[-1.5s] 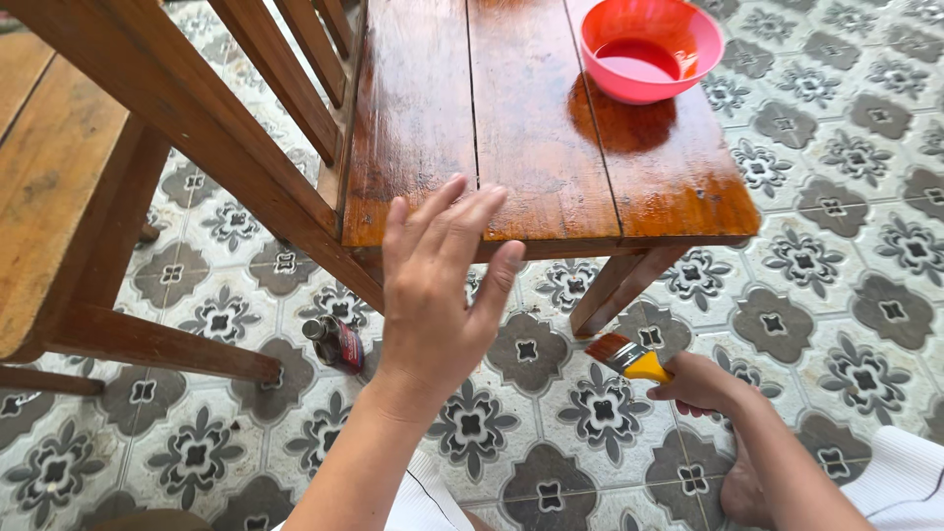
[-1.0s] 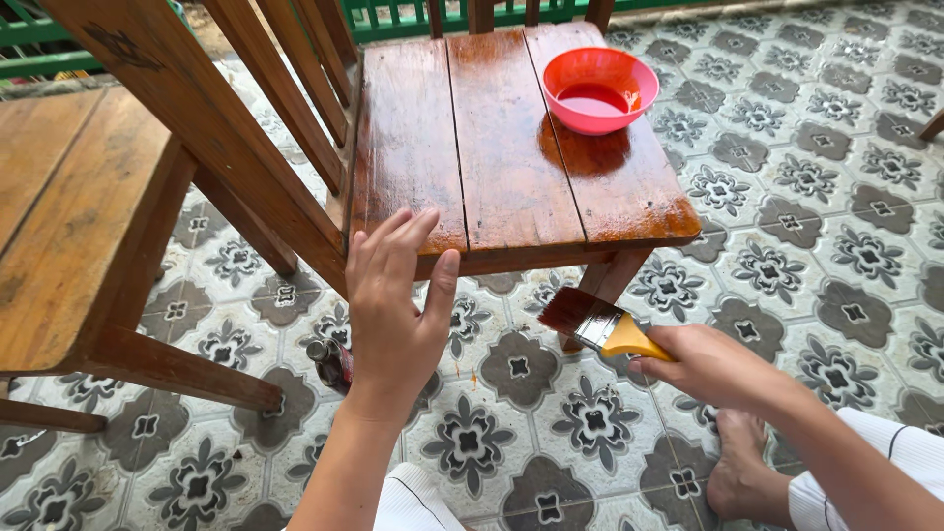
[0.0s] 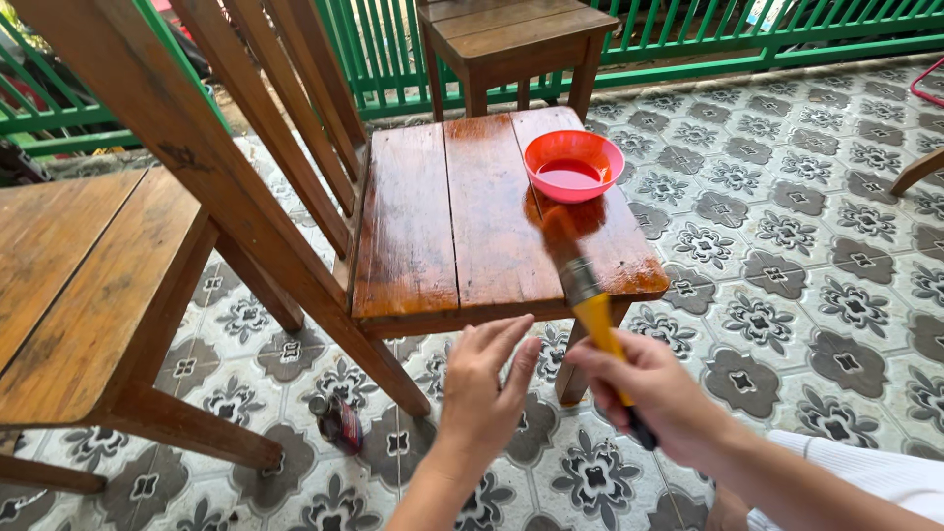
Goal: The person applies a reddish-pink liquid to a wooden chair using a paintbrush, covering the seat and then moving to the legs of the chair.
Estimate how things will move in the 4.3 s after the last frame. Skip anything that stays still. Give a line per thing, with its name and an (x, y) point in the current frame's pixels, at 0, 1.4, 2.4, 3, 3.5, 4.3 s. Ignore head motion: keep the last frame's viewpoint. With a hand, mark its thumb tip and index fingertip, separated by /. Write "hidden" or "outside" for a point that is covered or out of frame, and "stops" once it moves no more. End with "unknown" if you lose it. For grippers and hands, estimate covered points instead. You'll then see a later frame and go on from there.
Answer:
yellow-handled paintbrush: (593, 314) (523, 147) (535, 158) (528, 156) (531, 168) (512, 387)
left hand: (538, 346)/(526, 318) (505, 156)/(503, 154) (513, 169)/(503, 161) (502, 172)/(500, 175) (524, 182)/(509, 196) (509, 402)/(503, 387)
right hand: (584, 353)/(578, 365) (651, 198)/(662, 190) (657, 196)/(669, 188) (664, 199)/(675, 188) (667, 203)/(674, 194) (678, 253)/(668, 244)

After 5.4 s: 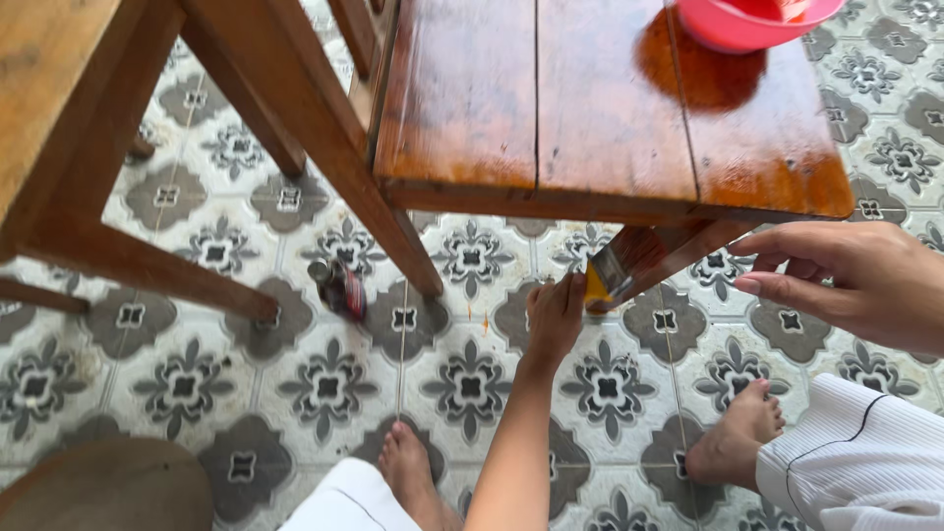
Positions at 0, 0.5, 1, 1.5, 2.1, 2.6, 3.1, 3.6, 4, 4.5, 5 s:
yellow-handled paintbrush: (594, 283) (606, 274) (624, 268) (618, 268) (628, 260) (613, 272) (627, 264) (618, 268) (627, 264) (598, 276) (611, 280)
left hand: (578, 279)/(583, 285) (588, 267)/(597, 276) (608, 262)/(610, 266) (604, 260)/(605, 270) (612, 250)/(617, 261) (599, 265)/(604, 273) (613, 256)/(617, 262) (602, 261)/(607, 261) (614, 254)/(619, 259) (585, 267)/(592, 269) (599, 270)/(605, 274)
right hand: (740, 288)/(742, 257) (745, 286)/(745, 258) (755, 283)/(750, 254) (755, 283)/(755, 255) (767, 280)/(768, 247) (767, 301)/(762, 254) (768, 324)/(750, 265) (767, 333)/(746, 273) (764, 330)/(749, 272) (754, 331)/(738, 272) (754, 337)/(738, 283)

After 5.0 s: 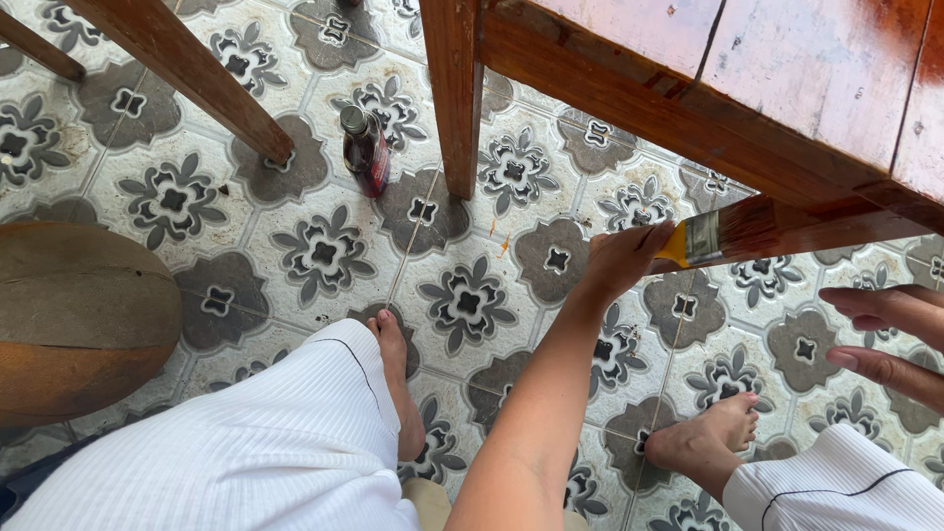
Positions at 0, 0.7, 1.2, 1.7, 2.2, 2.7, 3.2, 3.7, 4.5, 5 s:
yellow-handled paintbrush: (674, 245) (688, 233) (658, 247) (673, 241) (656, 250) (661, 239) (641, 256) (669, 240) (625, 245) (654, 249)
left hand: (669, 228)/(668, 237) (686, 213)/(678, 231) (653, 226)/(648, 250) (665, 219)/(662, 239) (652, 231)/(647, 249) (654, 221)/(654, 235) (638, 239)/(630, 262) (660, 221)/(657, 243) (619, 229)/(615, 249) (651, 228)/(646, 247)

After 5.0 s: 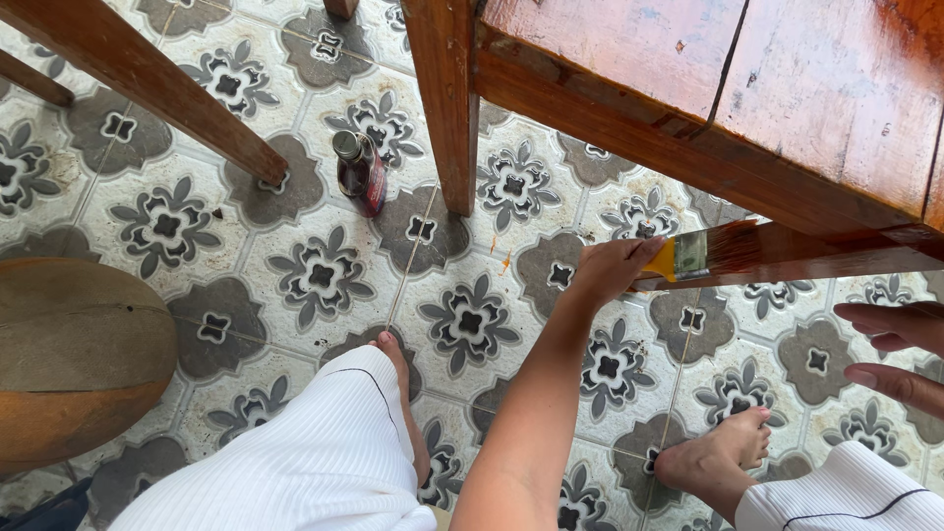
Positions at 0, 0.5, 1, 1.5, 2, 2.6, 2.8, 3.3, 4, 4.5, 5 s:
yellow-handled paintbrush: (664, 261) (641, 265) (668, 259) (641, 274) (663, 261) (642, 273) (634, 256) (650, 271) (639, 257) (640, 272) (616, 261)
left hand: (661, 241)/(655, 259) (638, 247)/(628, 264) (665, 239)/(656, 263) (640, 254)/(629, 274) (661, 240)/(656, 262) (638, 253)/(632, 268) (633, 241)/(625, 262) (648, 253)/(640, 275) (635, 241)/(631, 263) (637, 254)/(630, 271) (613, 242)/(605, 270)

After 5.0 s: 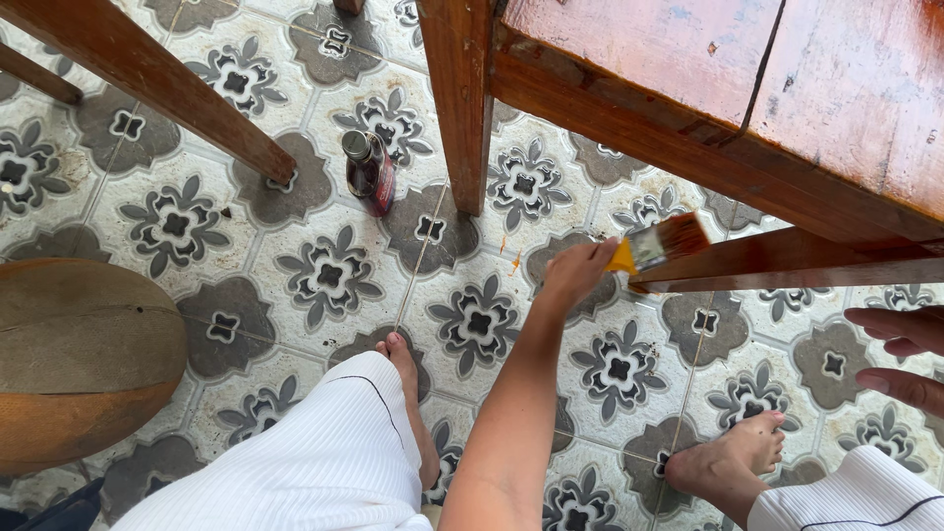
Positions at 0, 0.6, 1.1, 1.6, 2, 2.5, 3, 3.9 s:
yellow-handled paintbrush: (621, 258) (645, 274) (617, 259) (640, 268) (618, 258) (633, 281) (614, 261) (610, 257)
left hand: (617, 239)/(610, 267) (643, 253)/(632, 272) (613, 241)/(603, 271) (634, 245)/(621, 271) (610, 240)/(602, 270) (631, 262)/(619, 282) (608, 241)/(598, 270) (600, 242)/(592, 270)

